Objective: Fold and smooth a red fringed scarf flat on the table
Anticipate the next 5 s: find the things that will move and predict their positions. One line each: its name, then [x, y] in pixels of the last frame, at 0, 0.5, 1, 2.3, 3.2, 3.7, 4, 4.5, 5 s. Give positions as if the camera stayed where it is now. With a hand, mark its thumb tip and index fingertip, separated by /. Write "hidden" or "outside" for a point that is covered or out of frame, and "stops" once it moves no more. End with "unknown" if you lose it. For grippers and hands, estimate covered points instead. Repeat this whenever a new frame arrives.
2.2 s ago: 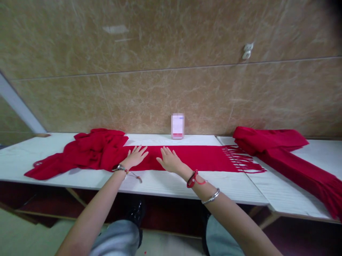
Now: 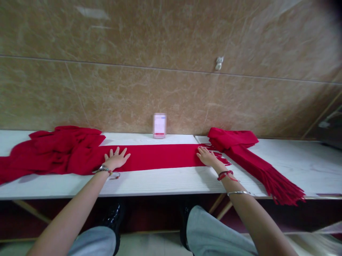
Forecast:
red fringed scarf: [147, 156] [147, 156] [147, 156] [149, 154] [145, 155] [140, 154] [141, 150] [160, 139] [189, 153]
left hand: [131, 153]/[126, 148] [148, 152]/[145, 146] [148, 152]/[146, 147] [148, 146]/[149, 146] [146, 146]/[145, 146] [147, 146]/[145, 147] [147, 142]/[146, 143] [164, 124]/[163, 126] [194, 136]/[193, 138]
right hand: [198, 155]/[196, 152] [167, 152]/[165, 148] [190, 145]/[190, 142] [157, 166]/[155, 167] [150, 167]/[150, 169] [146, 168]/[146, 170] [146, 166]/[145, 167] [170, 148]/[165, 145] [213, 158]/[207, 156]

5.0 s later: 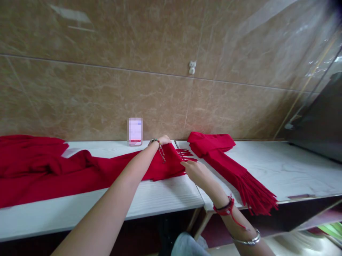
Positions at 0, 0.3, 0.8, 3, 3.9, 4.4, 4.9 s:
red fringed scarf: [158, 165] [161, 168] [143, 160] [118, 168] [119, 161] stops
left hand: [172, 143]/[171, 145] [172, 148]/[171, 149] [144, 181]/[150, 169] [105, 172]/[113, 164] [129, 175]/[133, 176] [127, 176]/[133, 177] [124, 174]/[130, 177]
right hand: [188, 168]/[182, 166] [188, 172]/[181, 169] [187, 172]/[177, 169] [162, 176]/[157, 168] [159, 172]/[158, 174] [154, 176]/[154, 178] [164, 175]/[162, 176]

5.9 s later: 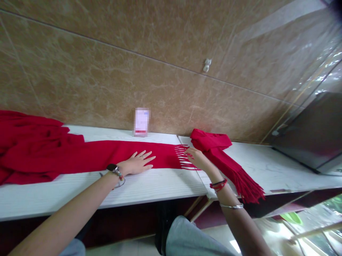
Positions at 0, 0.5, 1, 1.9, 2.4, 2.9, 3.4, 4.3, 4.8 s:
red fringed scarf: [128, 149] [125, 152] [125, 151] [118, 151] [116, 151] [117, 150] [115, 150] [108, 150] [106, 151]
right hand: [189, 157]/[183, 156] [196, 158]/[193, 159] [199, 160]/[198, 165] [164, 166]/[160, 168] [169, 166]/[168, 168] [169, 169]/[168, 167] [157, 166]/[156, 167] [140, 164]/[140, 163] [140, 163]/[140, 163]

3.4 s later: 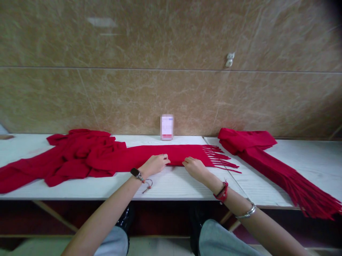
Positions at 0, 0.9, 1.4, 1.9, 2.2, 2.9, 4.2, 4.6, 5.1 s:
red fringed scarf: [149, 152] [139, 153] [137, 154] [138, 154] [138, 154] [139, 156] [122, 158] [121, 158] [127, 156]
left hand: [165, 164]/[169, 164] [161, 163]/[161, 162] [160, 164]/[160, 164] [160, 166]/[161, 166] [157, 163]/[161, 163] [159, 170]/[165, 168] [161, 177]/[164, 167] stops
right hand: [186, 166]/[185, 167] [170, 164]/[169, 164] [170, 163]/[170, 164] [169, 166]/[168, 168] [171, 164]/[168, 164] [172, 166]/[168, 167] [163, 154]/[158, 158] [163, 150]/[156, 152] [163, 146]/[159, 144]

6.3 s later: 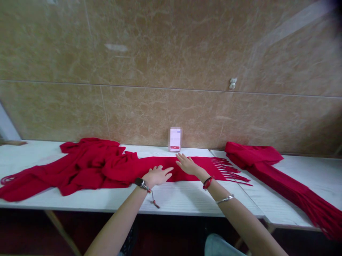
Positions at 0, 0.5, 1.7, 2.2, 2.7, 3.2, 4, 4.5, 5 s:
red fringed scarf: [151, 163] [151, 163] [151, 163] [151, 163] [165, 168] [166, 168] [173, 158] [196, 162] [201, 171]
left hand: [173, 174]/[172, 168] [171, 173]/[165, 164] [166, 161]/[165, 157] [162, 158]/[166, 155] [166, 158]/[167, 158] [170, 158]/[169, 159] [175, 141]/[177, 141] [200, 139]/[200, 139] [205, 153]/[204, 151]
right hand: [179, 164]/[175, 159] [202, 172]/[197, 170] [209, 160]/[208, 156] [179, 180]/[174, 174] [178, 179]/[177, 181] [176, 178]/[175, 181] [187, 167]/[183, 167] [224, 164]/[215, 159] [228, 174]/[218, 169]

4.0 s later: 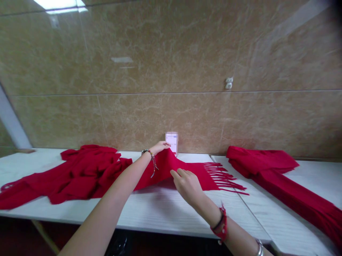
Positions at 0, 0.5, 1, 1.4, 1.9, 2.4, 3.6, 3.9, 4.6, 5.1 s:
red fringed scarf: [165, 166] [196, 170] [202, 178] [176, 168] [165, 168] [164, 170] [161, 171] stops
left hand: [169, 147]/[172, 147] [196, 144]/[197, 144] [203, 159]/[203, 158] [202, 184]/[202, 172] [185, 179]/[194, 177] [185, 183]/[196, 183] [184, 181]/[187, 182] [186, 181]/[188, 182] [189, 186]/[190, 188] [193, 196]/[196, 194]
right hand: [177, 176]/[172, 176] [220, 174]/[210, 167] [226, 185]/[217, 178] [221, 187]/[209, 181] [222, 185]/[210, 181] [217, 181]/[213, 182] [207, 182]/[205, 182] [206, 179]/[206, 182] [212, 188]/[209, 191] [212, 189]/[209, 191]

